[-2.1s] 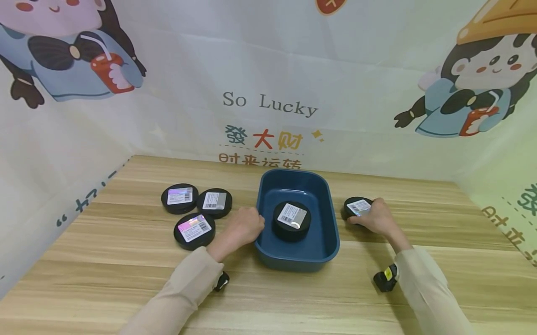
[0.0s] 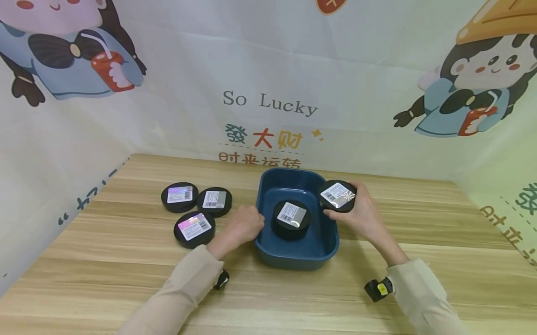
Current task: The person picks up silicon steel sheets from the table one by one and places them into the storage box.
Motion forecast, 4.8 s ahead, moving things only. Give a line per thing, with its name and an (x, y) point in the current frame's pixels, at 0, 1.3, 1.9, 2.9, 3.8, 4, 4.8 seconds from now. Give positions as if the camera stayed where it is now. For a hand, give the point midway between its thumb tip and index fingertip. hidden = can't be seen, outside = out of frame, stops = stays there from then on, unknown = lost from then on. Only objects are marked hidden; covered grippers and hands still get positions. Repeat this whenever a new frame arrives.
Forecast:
black round disc with label: (338, 196) (306, 206) (300, 210) (294, 209) stops
right hand: (328, 194) (300, 202) (293, 206) (288, 206) stops

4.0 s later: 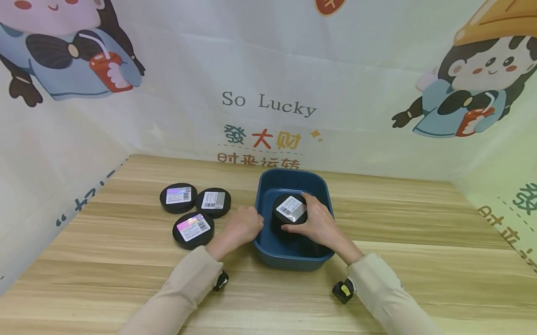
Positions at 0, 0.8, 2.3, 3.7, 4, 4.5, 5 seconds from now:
black round disc with label: (290, 209) (290, 208) (288, 209) (291, 198) (290, 196) stops
black round disc with label: (282, 230) (282, 230) (286, 228) (286, 217) (287, 215) stops
right hand: (285, 206) (285, 206) (285, 210) (288, 201) (289, 199) (290, 197) (292, 196)

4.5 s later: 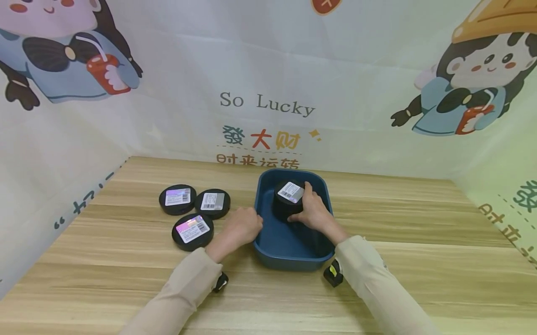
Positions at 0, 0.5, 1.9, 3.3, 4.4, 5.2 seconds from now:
black round disc with label: (193, 231) (193, 231) (193, 231) (194, 231) (193, 231) (210, 213)
left hand: (252, 218) (251, 218) (253, 217) (203, 223) (192, 231) (208, 210)
right hand: (289, 197) (292, 196) (313, 214) stops

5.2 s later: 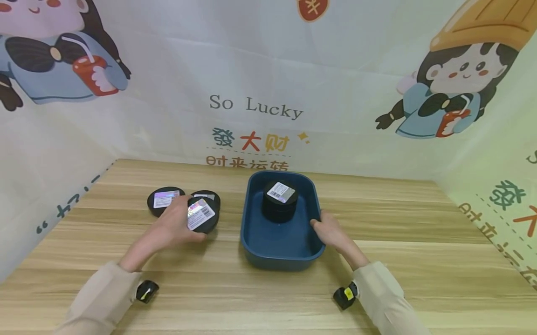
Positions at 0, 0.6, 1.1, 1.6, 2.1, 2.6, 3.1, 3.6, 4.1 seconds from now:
black round disc with label: (200, 215) (235, 207) (267, 214) (286, 230) (286, 234) (284, 241) stops
left hand: (197, 212) (234, 205) (262, 211) (278, 226) (278, 230) (276, 236) (274, 236) (270, 236) (270, 235)

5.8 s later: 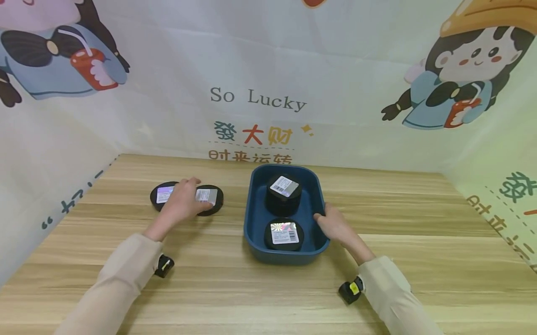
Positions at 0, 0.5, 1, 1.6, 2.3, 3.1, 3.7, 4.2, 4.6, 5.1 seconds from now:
black round disc with label: (207, 198) (206, 199) (207, 199) (207, 197) (207, 196) (207, 196) (204, 193) (207, 182) (216, 180) (232, 182)
left hand: (205, 191) (200, 200) (199, 207) (207, 200) (207, 197) (203, 198) (201, 193) (203, 181) (212, 179) (229, 181)

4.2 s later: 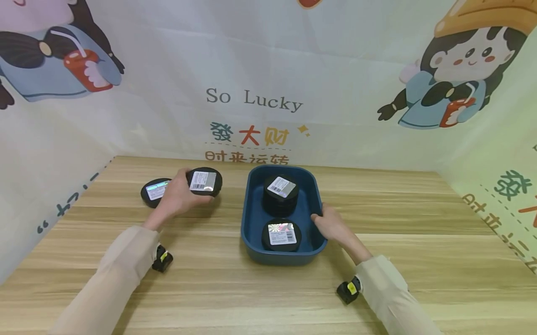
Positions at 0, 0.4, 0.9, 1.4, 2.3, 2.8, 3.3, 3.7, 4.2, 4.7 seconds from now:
black round disc with label: (204, 183) (213, 181) (229, 183) (249, 192) (275, 211) (279, 218) (282, 224) (282, 227) (283, 228) (285, 231)
left hand: (199, 182) (209, 180) (226, 182) (245, 190) (268, 207) (272, 213) (274, 219) (274, 221) stops

